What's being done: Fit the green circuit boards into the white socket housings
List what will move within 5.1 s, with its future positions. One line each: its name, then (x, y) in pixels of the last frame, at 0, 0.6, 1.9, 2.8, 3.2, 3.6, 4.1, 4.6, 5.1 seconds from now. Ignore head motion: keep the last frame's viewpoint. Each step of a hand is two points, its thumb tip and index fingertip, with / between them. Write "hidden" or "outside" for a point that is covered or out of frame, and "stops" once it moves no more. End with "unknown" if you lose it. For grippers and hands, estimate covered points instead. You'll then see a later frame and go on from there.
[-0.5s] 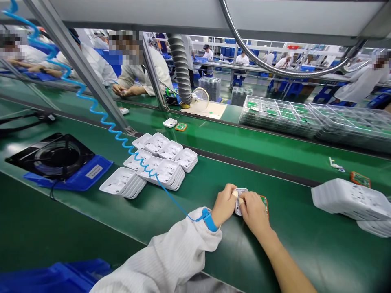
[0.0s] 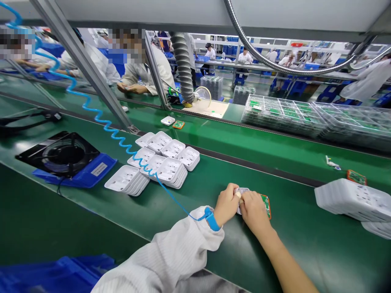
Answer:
white socket housing: (243, 200) (238, 197) hidden (242, 128) stops
green circuit board with orange rim: (265, 205) (265, 205) hidden (232, 133) stops
green circuit board with orange rim: (356, 177) (356, 177) (356, 177) (284, 138) (247, 174) (251, 205) (261, 214) (256, 212) (253, 213)
left hand: (237, 193)/(240, 190) (233, 188)/(237, 184) (230, 182)/(230, 175) (235, 183)/(238, 178) (228, 176)/(229, 170) (240, 184)/(237, 184) (247, 190)/(245, 191) (253, 192)/(253, 192) (254, 194)/(253, 198)

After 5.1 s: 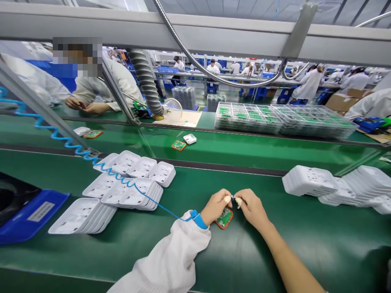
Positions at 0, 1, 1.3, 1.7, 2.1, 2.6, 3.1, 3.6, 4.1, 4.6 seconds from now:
green circuit board with orange rim: (224, 217) (224, 220) (231, 225) (233, 225) (231, 227) (234, 228) (244, 208) stops
white socket housing: (136, 191) (136, 191) (136, 191) (130, 191) (217, 203) (220, 209) (218, 209) (217, 209) (213, 212) (202, 223)
left hand: (230, 197)/(231, 201) (215, 213)/(217, 213) (183, 207)/(188, 203) (125, 186)/(127, 186) (208, 198)/(214, 184) (217, 202)/(219, 197) (216, 198)/(219, 195) (217, 198)/(219, 198) (216, 200)/(218, 199) (211, 201)/(214, 196)
right hand: (241, 199)/(235, 201) (231, 198)/(236, 199) (230, 199)/(232, 200) (231, 200)/(229, 198) (231, 203)/(225, 198) (228, 202)/(225, 197) (223, 206)/(221, 206) (225, 205)/(223, 207) (222, 207)/(221, 211) (224, 212)/(223, 210)

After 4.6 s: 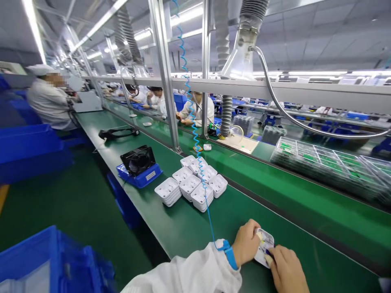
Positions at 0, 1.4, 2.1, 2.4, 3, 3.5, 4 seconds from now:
white socket housing: (264, 247) (276, 189) stops
white socket housing: (188, 161) (188, 161) (186, 161) (184, 162) (256, 226) (254, 224) (254, 224)
left hand: (256, 234)/(261, 231) (259, 235)/(261, 226) (196, 160)/(194, 159) (193, 160)/(192, 159) (250, 222)/(246, 218) unknown
right hand: (269, 258)/(268, 254) (302, 203)/(315, 201) (275, 232)/(275, 226) stops

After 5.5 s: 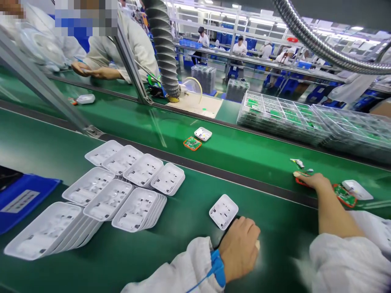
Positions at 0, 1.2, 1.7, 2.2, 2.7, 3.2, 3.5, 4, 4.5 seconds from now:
white socket housing: (224, 212) (224, 212) (224, 212) (224, 212) (224, 212) (209, 196) (208, 197) (236, 226) (231, 233)
green circuit board with orange rim: hidden (248, 258) (244, 266) (244, 268) (244, 267) (237, 255) (239, 252) (254, 271) (253, 272)
left hand: (257, 245)/(261, 240) (242, 226)/(236, 223) (246, 240)/(248, 232) (249, 246)/(249, 243) (243, 242)/(246, 246) (219, 205)/(220, 197) (201, 194)/(203, 194) (227, 230)/(237, 209) (228, 222)/(232, 217)

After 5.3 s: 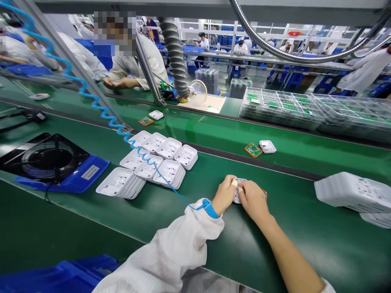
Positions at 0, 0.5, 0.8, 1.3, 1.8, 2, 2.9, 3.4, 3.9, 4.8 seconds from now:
white socket housing: (239, 190) (238, 190) (237, 190) (242, 189) (253, 196) (254, 193) (275, 128) stops
green circuit board with orange rim: (265, 196) (265, 196) (265, 196) (267, 203) (269, 214) (272, 222) (266, 136) stops
white socket housing: (167, 172) (167, 172) (167, 172) (167, 172) (167, 172) (167, 172) (167, 172) (168, 169) (217, 169) (219, 173)
left hand: (235, 181)/(239, 181) (235, 181)/(237, 182) (234, 182)/(237, 181) (232, 179)/(235, 177) (238, 183)/(243, 181) (238, 182)/(244, 182) (227, 178)/(230, 171) (178, 171)/(179, 167) (222, 177)/(227, 174) (243, 180)/(249, 176)
right hand: (242, 189)/(240, 191) (240, 190)/(237, 192) (239, 189)/(237, 191) (241, 194)/(240, 193) (243, 196)/(242, 185) (245, 198)/(242, 189) (247, 183)/(245, 176) (249, 185)/(245, 180) (249, 184)/(244, 180) (246, 173)/(241, 169)

